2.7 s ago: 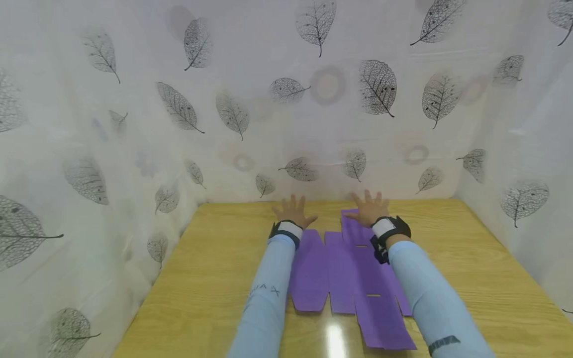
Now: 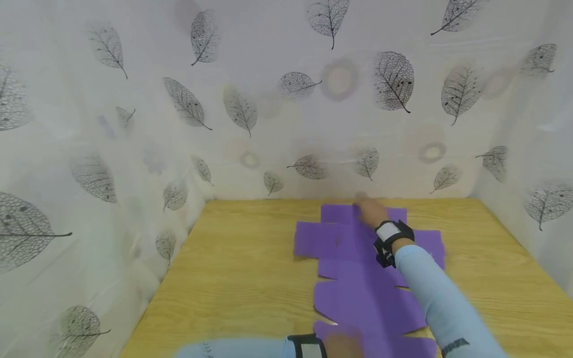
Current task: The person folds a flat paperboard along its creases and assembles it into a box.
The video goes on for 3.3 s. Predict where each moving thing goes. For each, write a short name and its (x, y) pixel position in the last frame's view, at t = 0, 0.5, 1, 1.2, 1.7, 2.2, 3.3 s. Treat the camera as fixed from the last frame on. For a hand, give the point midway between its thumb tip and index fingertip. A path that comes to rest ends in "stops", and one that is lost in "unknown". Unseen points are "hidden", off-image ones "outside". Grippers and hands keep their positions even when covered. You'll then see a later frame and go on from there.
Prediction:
purple paperboard box: (367, 273) (364, 276) (362, 281) (357, 277) (356, 274) (358, 274) (345, 271)
right hand: (359, 211) (353, 212) (350, 214) (347, 211) (348, 211) (345, 213) (336, 209)

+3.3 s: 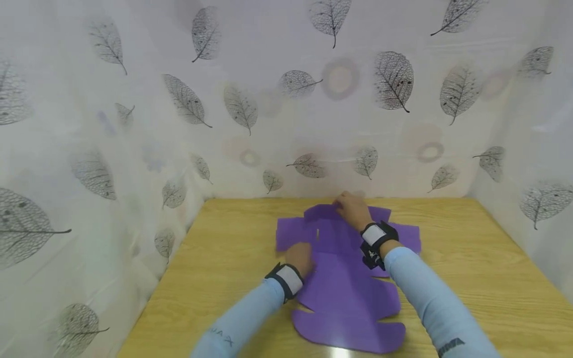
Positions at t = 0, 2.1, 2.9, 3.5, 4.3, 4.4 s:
right hand: (336, 208) (339, 226) (330, 228) (327, 230) (363, 207) (372, 210)

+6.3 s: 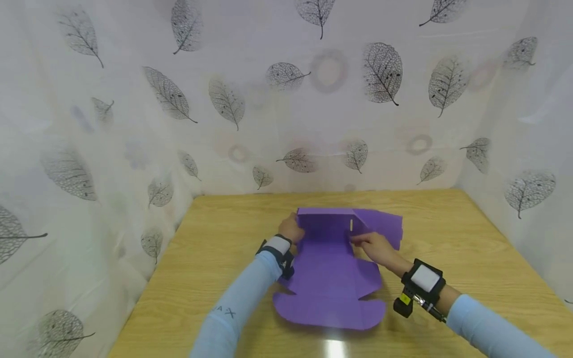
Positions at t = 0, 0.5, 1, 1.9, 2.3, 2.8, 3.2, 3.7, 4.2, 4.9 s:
purple paperboard box: (328, 261) (323, 262) (323, 260) (331, 261) (333, 262) (334, 260) (334, 263) (334, 267) (333, 267) (332, 272)
left hand: (298, 225) (294, 224) (297, 223) (303, 225) (305, 226) (307, 232) (305, 239) (306, 243) (306, 240) (319, 298)

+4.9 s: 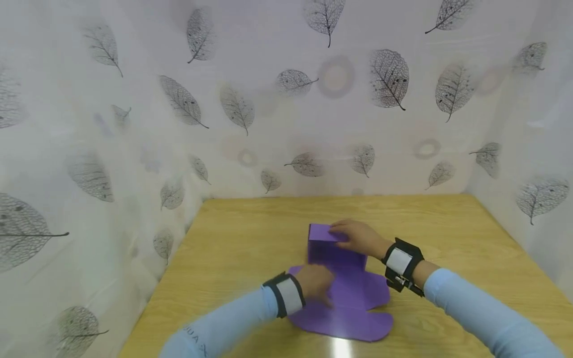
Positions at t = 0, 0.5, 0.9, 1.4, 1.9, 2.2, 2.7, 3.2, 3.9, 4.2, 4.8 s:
purple paperboard box: (340, 274) (336, 274) (343, 248) (340, 238) (337, 242) (338, 238) (339, 236) (337, 239) (336, 238) (337, 243) (340, 253)
left hand: (327, 300) (333, 323) unknown
right hand: (334, 239) (335, 235) (365, 217) (377, 239) (374, 264) (356, 284) (348, 283) (397, 208) (380, 224) (372, 230) (373, 242)

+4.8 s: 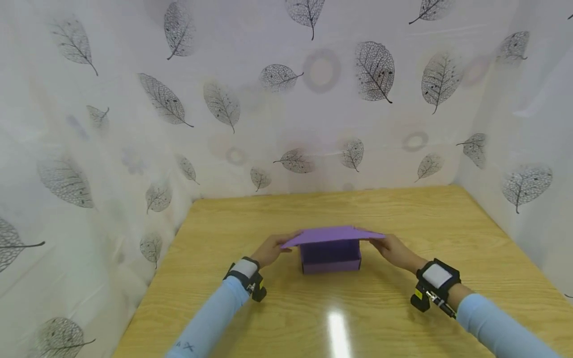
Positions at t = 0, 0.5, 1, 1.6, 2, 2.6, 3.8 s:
left hand: (296, 239) (300, 256) (304, 256) (303, 242) (308, 236) (294, 236) unknown
right hand: (363, 238) (364, 251) (356, 256) (359, 239) (364, 229) (373, 221) unknown

